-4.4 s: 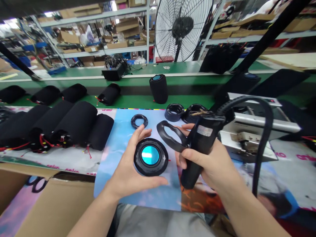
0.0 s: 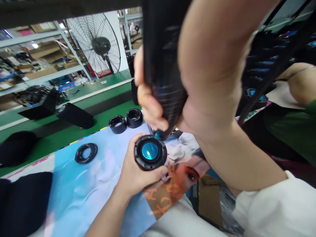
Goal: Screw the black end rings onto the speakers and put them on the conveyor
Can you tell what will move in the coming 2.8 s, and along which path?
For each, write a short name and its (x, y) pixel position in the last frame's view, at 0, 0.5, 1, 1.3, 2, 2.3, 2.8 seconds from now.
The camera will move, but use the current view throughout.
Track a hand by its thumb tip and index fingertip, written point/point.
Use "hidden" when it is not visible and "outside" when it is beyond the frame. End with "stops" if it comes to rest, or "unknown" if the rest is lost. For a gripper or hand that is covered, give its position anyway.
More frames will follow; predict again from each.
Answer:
black corded electric screwdriver: (197, 62) (217, 64) (186, 87) hidden hidden hidden (198, 53)
black cylindrical speaker with blue end: (150, 153) (149, 149) (150, 149) (153, 147) (157, 146) (157, 147) (154, 146)

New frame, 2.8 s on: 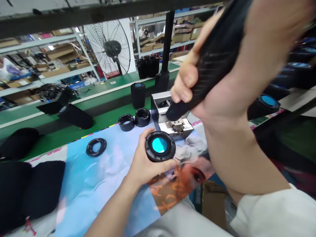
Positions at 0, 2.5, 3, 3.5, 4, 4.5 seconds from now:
black corded electric screwdriver: (215, 59) hidden hidden hidden (128, 133) (136, 143)
black cylindrical speaker with blue end: (159, 147) (98, 115) (102, 118) stops
black cylindrical speaker with blue end: (76, 116) (76, 116) (67, 123) (79, 143) (98, 175) (102, 183)
left hand: (178, 162)/(154, 131) (100, 103)/(88, 100) (84, 102)/(74, 99) unknown

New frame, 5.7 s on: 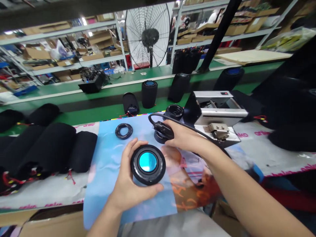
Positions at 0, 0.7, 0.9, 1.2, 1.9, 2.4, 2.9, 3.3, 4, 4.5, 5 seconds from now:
black corded electric screwdriver: (173, 136) (170, 150) (178, 149) (176, 150) (174, 159) (172, 152) (180, 158) (176, 158) (176, 158) (177, 160) (178, 161)
black cylindrical speaker with blue end: (148, 165) (150, 164) (151, 166) (152, 165) (152, 168) (153, 169) stops
black plastic end ring: (162, 130) (151, 161) (153, 163) (154, 162) (154, 166) (155, 167) (156, 169) (156, 166) (156, 165) (155, 169) (154, 168)
left hand: (163, 185)/(136, 140) (168, 187)/(138, 142) (168, 193)/(135, 138) (168, 195)/(135, 133) (164, 210)/(143, 140) (164, 195)/(146, 147) (172, 212)/(149, 150) (173, 205)/(147, 149) (143, 177)/(147, 149) (171, 210)/(147, 145) (169, 208)/(149, 148)
right hand: (167, 141)/(160, 126) (154, 174)/(154, 139) (166, 181)/(150, 139) (164, 173)/(148, 140) (166, 181)/(150, 148) (166, 180)/(148, 147) (164, 186)/(159, 151) (169, 178)/(158, 151) (161, 187)/(156, 158) unknown

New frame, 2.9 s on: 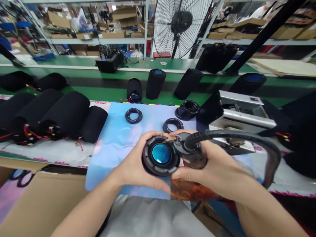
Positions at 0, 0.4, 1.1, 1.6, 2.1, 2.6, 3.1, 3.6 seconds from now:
black corded electric screwdriver: (191, 150) (187, 149) (188, 148) (189, 149) (191, 151) hidden outside hidden
black cylindrical speaker with blue end: (160, 156) (161, 154) (160, 155) (159, 157) (160, 155) (183, 151) (208, 153) (208, 152)
black plastic end ring: (161, 155) (161, 153) (161, 154) (159, 156) (161, 154) (184, 150) (208, 152) (209, 152)
left hand: (174, 192)/(162, 134) (176, 188)/(160, 133) (154, 156)/(160, 133) (174, 190)/(161, 130) (175, 188)/(161, 133) (197, 172)/(184, 130) (221, 175)/(204, 132) (225, 180)/(208, 133)
right hand: (170, 170)/(169, 140) (174, 165)/(168, 139) (167, 170)/(165, 144) unknown

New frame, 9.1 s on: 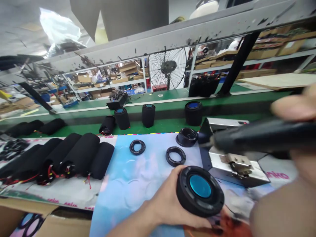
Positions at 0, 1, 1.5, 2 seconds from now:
black cylindrical speaker with blue end: (198, 191) (163, 122) (157, 122) (157, 122)
black cylindrical speaker with blue end: (122, 118) (122, 118) (118, 120) (139, 156)
left hand: outside/(191, 168) (167, 108)/(161, 105) (123, 111)/(116, 106) (147, 169)/(133, 128)

